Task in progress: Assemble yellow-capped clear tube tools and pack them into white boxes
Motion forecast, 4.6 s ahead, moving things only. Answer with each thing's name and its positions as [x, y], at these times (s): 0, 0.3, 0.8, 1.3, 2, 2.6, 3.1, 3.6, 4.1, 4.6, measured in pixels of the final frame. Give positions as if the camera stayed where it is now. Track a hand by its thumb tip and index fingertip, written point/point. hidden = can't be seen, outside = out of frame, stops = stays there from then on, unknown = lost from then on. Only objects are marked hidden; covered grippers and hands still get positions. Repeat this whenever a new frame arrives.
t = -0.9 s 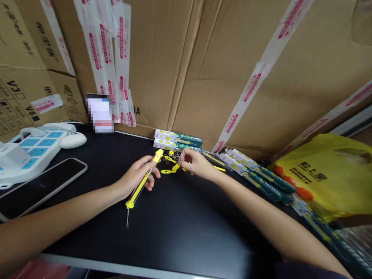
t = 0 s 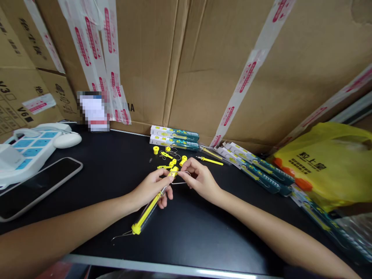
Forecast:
bent metal wire handle: [181, 178] [180, 178] [181, 177] [181, 178] [184, 173] [184, 185] [187, 175] [183, 178] [185, 168] [185, 166]
right hand: [178, 173]/[184, 173] [178, 173]/[181, 177] [178, 174]/[183, 181] [177, 175]/[181, 180] [179, 169]/[183, 167] [178, 182]/[176, 175] [183, 171]/[185, 167] [180, 176]/[178, 174] [176, 177]/[181, 173] [176, 176]/[183, 176]

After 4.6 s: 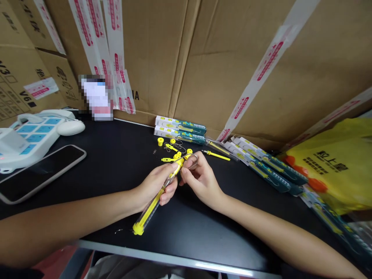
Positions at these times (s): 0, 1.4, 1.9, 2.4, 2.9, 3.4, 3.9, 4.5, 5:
yellow-capped clear tube spring scale: [160, 195] [156, 191] [160, 185] [164, 179] [168, 181] [170, 177] [173, 166] [173, 168] [171, 174]
bent metal wire handle: [191, 160] [191, 156] [192, 160] [189, 167] [185, 175] [184, 179] hidden hidden hidden
left hand: [180, 163]/[175, 177] [177, 159]/[163, 189] [175, 163]/[179, 168] [179, 165]/[177, 171] [180, 167]/[180, 172] [183, 173]/[184, 177] [177, 172]/[180, 161] [177, 174]/[178, 164] [182, 170]/[182, 172]
right hand: [181, 169]/[189, 170] [190, 160]/[192, 163] [189, 163]/[192, 163] [183, 173]/[176, 167] [187, 166]/[182, 161] [189, 169]/[185, 163] [190, 171]/[191, 161] [188, 173]/[189, 164] [184, 172]/[185, 163]

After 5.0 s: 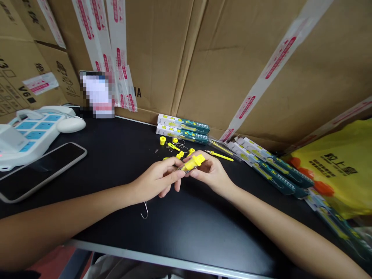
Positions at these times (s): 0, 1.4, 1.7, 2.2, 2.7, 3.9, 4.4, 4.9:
yellow-capped clear tube spring scale: [174, 175] [196, 159] [200, 157] [199, 157] [205, 150] [205, 153] stops
bent metal wire handle: hidden [201, 147] [204, 144] [207, 145] [212, 139] [212, 138] [209, 141] [216, 142]
left hand: [186, 171]/[185, 173] [187, 176]/[187, 172] [187, 175]/[187, 167] [185, 184]/[183, 165] [182, 184]/[184, 160] [183, 182]/[187, 171] [185, 180]/[185, 163] [181, 179]/[184, 156]
right hand: [188, 174]/[188, 164] [205, 141]/[196, 146] [209, 139]/[200, 144] [206, 142]/[204, 148] [215, 135]/[207, 139] [215, 135]/[205, 139] [213, 139]/[206, 142] [216, 141]/[209, 143]

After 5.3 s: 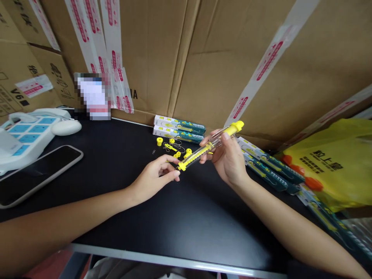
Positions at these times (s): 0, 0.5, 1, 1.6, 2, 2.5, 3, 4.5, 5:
yellow-capped clear tube spring scale: [210, 146] [207, 145] [207, 150] [201, 152] [208, 149] [209, 153] [204, 158] [207, 150] [204, 153]
bent metal wire handle: [221, 136] [216, 135] [216, 136] [209, 140] [215, 140] [219, 146] [213, 147] [217, 138] [213, 140]
left hand: [180, 172]/[179, 165] [177, 171]/[173, 172] [179, 183]/[174, 193] [182, 182]/[179, 193] [182, 191]/[177, 199] [180, 185]/[175, 190] [188, 196]/[176, 197] [184, 185]/[177, 180] [183, 178]/[180, 187]
right hand: [222, 133]/[213, 135] [214, 136]/[210, 134] [209, 139]/[210, 142] [207, 139]/[204, 141] [214, 133]/[210, 136] [218, 140]/[211, 138] [207, 142]/[208, 142] [213, 134]/[213, 134] [211, 139]/[211, 138]

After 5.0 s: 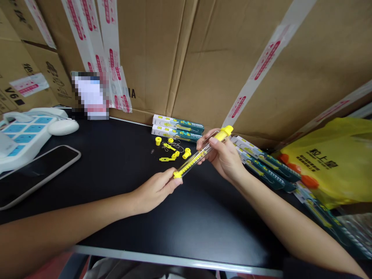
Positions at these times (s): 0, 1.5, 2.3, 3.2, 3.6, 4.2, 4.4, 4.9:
yellow-capped clear tube spring scale: [203, 153] [219, 146] [205, 153] [177, 169] [163, 174] [161, 160] [163, 165] [162, 165]
bent metal wire handle: [212, 139] [224, 129] [211, 137] [183, 158] [169, 159] hidden hidden hidden
long white and teal box: [268, 159] [268, 159] [268, 159] [268, 159] [268, 156] [209, 174] [206, 175] [208, 177]
left hand: [181, 177]/[179, 186] [185, 200]/[175, 214] [184, 192]/[179, 205] [178, 171]/[184, 158] [172, 163]/[173, 161] [171, 164]/[168, 163] [173, 167]/[169, 166] [178, 175]/[172, 167]
right hand: [209, 138]/[210, 137] [221, 130]/[220, 129] [210, 137]/[210, 138] [213, 136]/[204, 134] [245, 146]/[253, 145] [187, 177]/[188, 168] [187, 179]/[189, 168] [189, 181]/[186, 166]

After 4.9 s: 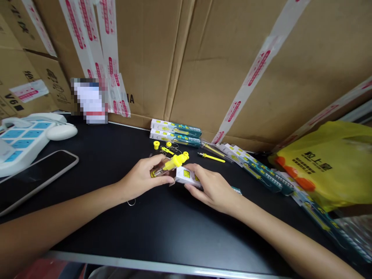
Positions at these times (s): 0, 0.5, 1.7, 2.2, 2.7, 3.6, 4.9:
yellow-capped clear tube spring scale: [159, 170] [162, 175] hidden [179, 162] [175, 183] hidden hidden
long white and teal box: [205, 181] [212, 187] [214, 194] [216, 175] [210, 193] [209, 184] [210, 190]
left hand: [175, 180]/[170, 171] [175, 182]/[171, 177] [168, 186]/[182, 174] [162, 159]/[158, 165] [174, 188]/[172, 182] [170, 180]/[172, 176] [176, 193]/[174, 180]
right hand: [187, 185]/[183, 170] [177, 185]/[180, 176] [179, 190]/[177, 185] [191, 174]/[187, 162] [177, 195]/[179, 181] [181, 188]/[181, 174] [179, 190]/[178, 183]

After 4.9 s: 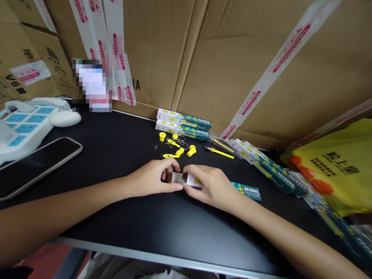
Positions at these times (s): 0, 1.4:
left hand: [182, 187]/[179, 173] [179, 187]/[174, 179]
right hand: [184, 184]/[183, 176] [180, 195]/[183, 178]

